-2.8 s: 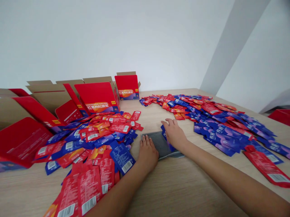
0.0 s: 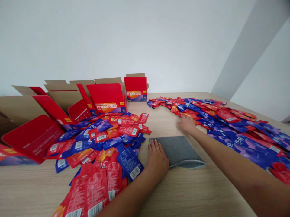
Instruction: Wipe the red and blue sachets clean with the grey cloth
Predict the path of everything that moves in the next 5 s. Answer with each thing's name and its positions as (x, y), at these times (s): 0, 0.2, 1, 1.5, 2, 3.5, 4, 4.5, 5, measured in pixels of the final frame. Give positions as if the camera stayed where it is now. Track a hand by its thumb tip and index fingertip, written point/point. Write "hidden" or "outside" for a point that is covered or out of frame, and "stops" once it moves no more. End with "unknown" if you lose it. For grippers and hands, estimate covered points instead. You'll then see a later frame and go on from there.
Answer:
red sachet: (189, 120) (188, 120) (171, 150) (183, 144) (174, 153) (167, 148) (168, 136) (172, 145) (170, 134)
right hand: (178, 122)/(181, 118) (189, 123)/(188, 120) (173, 146)/(168, 140) (180, 143)/(173, 136) (173, 135)/(165, 128) (173, 153)/(164, 145) (165, 143)/(166, 133) (179, 145)/(179, 148) (167, 142)/(166, 138)

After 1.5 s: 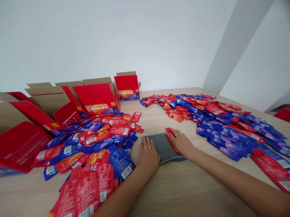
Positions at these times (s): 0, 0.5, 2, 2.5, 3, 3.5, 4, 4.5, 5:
red sachet: (172, 140) (161, 150) (157, 146) (158, 134) (161, 142) (159, 131) (159, 128) hidden hidden
right hand: (171, 139)/(165, 133) (163, 132)/(155, 126) (164, 149)/(156, 142) (157, 140)/(158, 130) (169, 141)/(169, 144) (159, 139)/(158, 135) (160, 131)/(159, 131) (145, 116)/(143, 114) (175, 119)/(175, 118)

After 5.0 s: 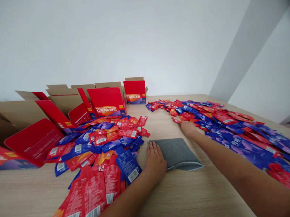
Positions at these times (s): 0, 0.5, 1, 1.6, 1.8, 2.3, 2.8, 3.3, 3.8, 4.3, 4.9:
red sachet: (179, 121) (171, 138) (162, 147) (178, 146) (169, 149) (168, 151) (181, 151) (166, 155) (165, 140) (164, 150) (163, 134)
right hand: (182, 125)/(182, 124) (174, 135)/(172, 137) (163, 146)/(158, 139) (176, 140)/(171, 132) (169, 136)/(162, 129) (168, 145)/(163, 137) (177, 144)/(173, 132) (171, 160)/(161, 150) (167, 144)/(163, 134) (168, 154)/(159, 143) (164, 143)/(162, 139)

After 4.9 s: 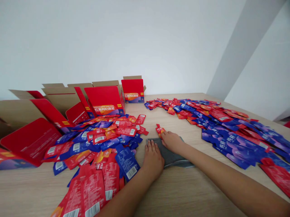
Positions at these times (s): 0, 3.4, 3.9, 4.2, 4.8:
grey cloth: (170, 154) (170, 154) (166, 154) (169, 172) (172, 167)
pile of red and blue sachets: (222, 125) (226, 121) (221, 127) stops
left hand: (161, 155)/(156, 144) (183, 114)/(177, 110) (152, 174)/(147, 157) (133, 176)/(140, 163) (167, 179)/(160, 158)
right hand: (162, 140)/(161, 136) (189, 120)/(181, 118) (170, 171)/(161, 161) (185, 189)/(172, 185) (186, 145)/(179, 139)

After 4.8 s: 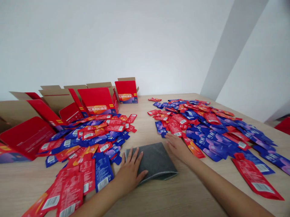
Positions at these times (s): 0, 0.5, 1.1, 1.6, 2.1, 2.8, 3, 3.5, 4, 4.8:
grey cloth: (153, 161) (150, 157) (149, 149) (149, 139) stops
blue sachet: (161, 128) (161, 128) (159, 126) (144, 146) (153, 140) (145, 138) (150, 134) (144, 139) (146, 131) (151, 141)
left hand: (147, 171)/(143, 153) (147, 166)/(145, 150) (152, 156)/(146, 142) (139, 150)/(139, 141) (141, 145)/(139, 137) stops
right hand: (168, 142)/(163, 136) (162, 141)/(160, 135) (165, 128)/(163, 125) (144, 141)/(140, 133) (152, 140)/(150, 135) (146, 140)/(142, 135) (151, 139)/(148, 135) (146, 141)/(141, 133) (144, 139)/(142, 135) (156, 138)/(153, 133)

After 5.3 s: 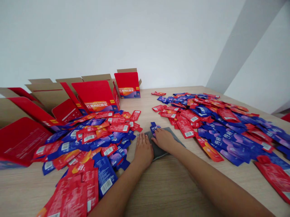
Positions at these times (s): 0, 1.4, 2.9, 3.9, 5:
blue sachet: (155, 129) (71, 174) stops
left hand: (149, 144)/(147, 136) (150, 144)/(147, 135) (150, 143)/(147, 135) (150, 144)/(147, 135) (155, 145)/(153, 136)

